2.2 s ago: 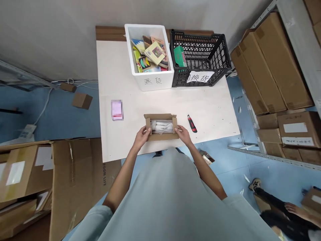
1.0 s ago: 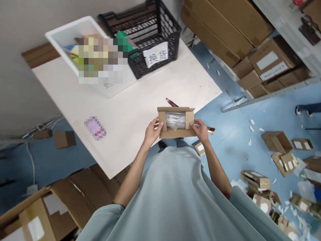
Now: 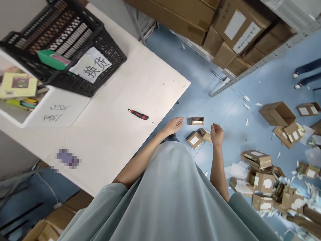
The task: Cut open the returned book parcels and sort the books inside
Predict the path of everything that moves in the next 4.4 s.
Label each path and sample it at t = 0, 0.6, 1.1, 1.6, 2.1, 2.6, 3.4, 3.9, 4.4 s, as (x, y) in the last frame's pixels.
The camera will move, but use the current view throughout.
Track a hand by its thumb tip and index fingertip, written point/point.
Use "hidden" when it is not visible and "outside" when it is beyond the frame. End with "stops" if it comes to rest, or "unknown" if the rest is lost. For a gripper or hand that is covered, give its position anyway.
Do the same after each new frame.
left hand: (184, 123)/(185, 120) (124, 152)/(130, 148) outside/(89, 229) outside outside outside outside outside outside
right hand: (212, 124)/(211, 124) (138, 133)/(142, 131) (77, 215)/(86, 205) outside outside outside outside outside unknown

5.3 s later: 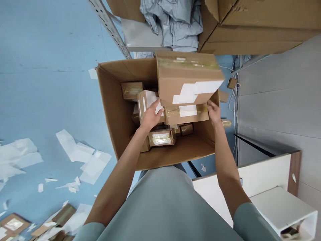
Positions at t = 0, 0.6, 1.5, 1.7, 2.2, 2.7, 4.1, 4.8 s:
small parcel with crinkled yellow tape: (161, 138) (160, 138) (155, 114) (153, 97) (156, 99) (156, 99) (159, 104) (155, 96)
small taped parcel with wide white label: (144, 144) (144, 144) (144, 144) (144, 144) (145, 138) (146, 139) (114, 80) (117, 88)
left hand: (166, 109)/(163, 99) (146, 141)/(146, 134) (122, 122)/(129, 120) (128, 118)/(130, 115) (140, 139)/(141, 129) (145, 140)/(146, 135) (111, 97)/(104, 87) (129, 108)/(113, 97)
right hand: (208, 104)/(206, 101) (168, 145)/(168, 131) (157, 135)/(166, 115) (152, 120)/(161, 106) (151, 141)/(152, 141) (149, 141)/(151, 136) (135, 108)/(138, 102) (137, 102)/(147, 88)

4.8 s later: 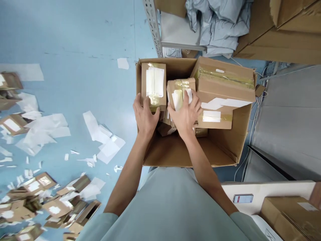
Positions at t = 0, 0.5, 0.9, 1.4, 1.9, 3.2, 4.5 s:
large taped cardboard parcel: (224, 84) (224, 84) (224, 84) (224, 84) (224, 84) (224, 88) (225, 108)
small parcel with crinkled yellow tape: (181, 95) (177, 90) (175, 92) (175, 93) (167, 98) (178, 97) (189, 98)
small taped parcel with wide white label: (154, 86) (153, 93) stops
left hand: (161, 106)/(149, 94) (171, 117)/(170, 109) (172, 117)/(171, 112) (166, 117)/(169, 108) (160, 122)/(157, 112) (182, 106)/(176, 93) (206, 124)/(202, 118)
right hand: (170, 102)/(182, 89) (174, 112)/(178, 100) (182, 115)/(189, 105) (180, 119)/(183, 108) (176, 117)/(176, 114) (236, 108)/(238, 102) (249, 128)/(245, 126)

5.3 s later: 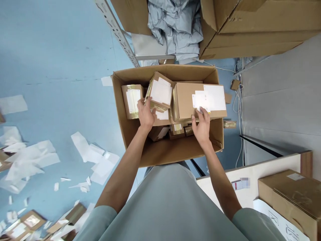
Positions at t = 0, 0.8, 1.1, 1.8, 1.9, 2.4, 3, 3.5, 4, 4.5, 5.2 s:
small parcel with two white label strips: (161, 116) (161, 116) (161, 116) (161, 116) (161, 116) (161, 116) (161, 116) (161, 116) (161, 116) (159, 111) (169, 148)
small parcel with crinkled yellow tape: (160, 91) (154, 130) (153, 147) (174, 160) (185, 166) (228, 207) (228, 217) stops
left hand: (152, 109)/(151, 98) (142, 136)/(139, 132) (147, 154)/(149, 149) (166, 171)/(162, 155) (175, 177)/(173, 161) (219, 219)/(220, 206) (215, 213)/(217, 203) (187, 174)/(187, 167) (146, 137)/(145, 130) (155, 105)/(154, 94) (165, 131)/(167, 115)
right hand: (193, 117)/(194, 109) (171, 138)/(171, 128) (157, 153)/(157, 145) (184, 179)/(181, 174) (194, 192)/(189, 183) (229, 239)/(222, 228) outside/(231, 234) (224, 196)/(217, 188) (175, 149)/(173, 147) (154, 126)/(158, 128) (182, 175)/(180, 164)

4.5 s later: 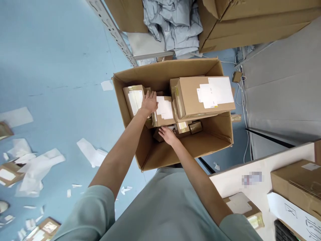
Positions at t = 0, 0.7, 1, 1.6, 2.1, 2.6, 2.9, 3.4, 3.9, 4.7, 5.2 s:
small parcel with two white label strips: (163, 110) (175, 141) (203, 166) (232, 201) (248, 216) (248, 220) stops
small taped parcel with wide white label: (134, 100) (134, 100) (134, 100) (134, 100) (134, 100) (134, 100) (138, 102) (143, 109) (146, 113) (208, 172) (241, 207)
left hand: (158, 104)/(156, 93) (173, 129)/(174, 112) (215, 161)/(219, 148) (252, 207)/(254, 200) (249, 216)/(252, 209) (177, 150)/(177, 142) (147, 118)/(143, 106) (152, 107)/(140, 93) (142, 106)/(142, 104) (213, 164)/(213, 155) (251, 201)/(254, 198)
right hand: (160, 126)/(164, 127) (195, 173)/(191, 162) (215, 205)/(208, 182) (236, 233)/(230, 218) (248, 233)/(243, 222) (203, 177)/(200, 172) (170, 153)/(171, 152) (150, 128)/(154, 127) (152, 129)/(154, 128) (219, 197)/(215, 198) (242, 232)/(236, 230)

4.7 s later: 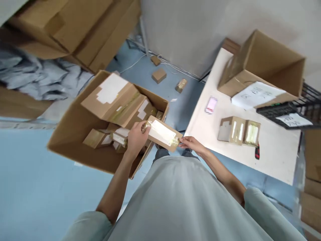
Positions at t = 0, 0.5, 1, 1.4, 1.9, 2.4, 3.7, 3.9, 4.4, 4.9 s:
small parcel with two white label strips: (232, 130) (232, 130) (232, 130) (232, 130) (262, 126) (267, 124) (278, 127) stops
small parcel with crinkled yellow tape: (252, 133) (252, 133) (252, 133) (252, 133) (283, 132) (285, 130) (235, 136) stops
small taped parcel with wide white label: (162, 134) (222, 128) (233, 125) (241, 123) (247, 120) (256, 119) (263, 121) stops
left hand: (149, 127)/(147, 122) (219, 119)/(221, 114) unknown
right hand: (177, 139)/(179, 142) (228, 140)/(226, 144) (249, 141)/(245, 141) (252, 139)/(248, 138) (266, 137)/(269, 136) (267, 134)/(273, 133) (236, 148)/(238, 135) (234, 148)/(240, 141) (241, 145)/(237, 143) (240, 148)/(235, 147)

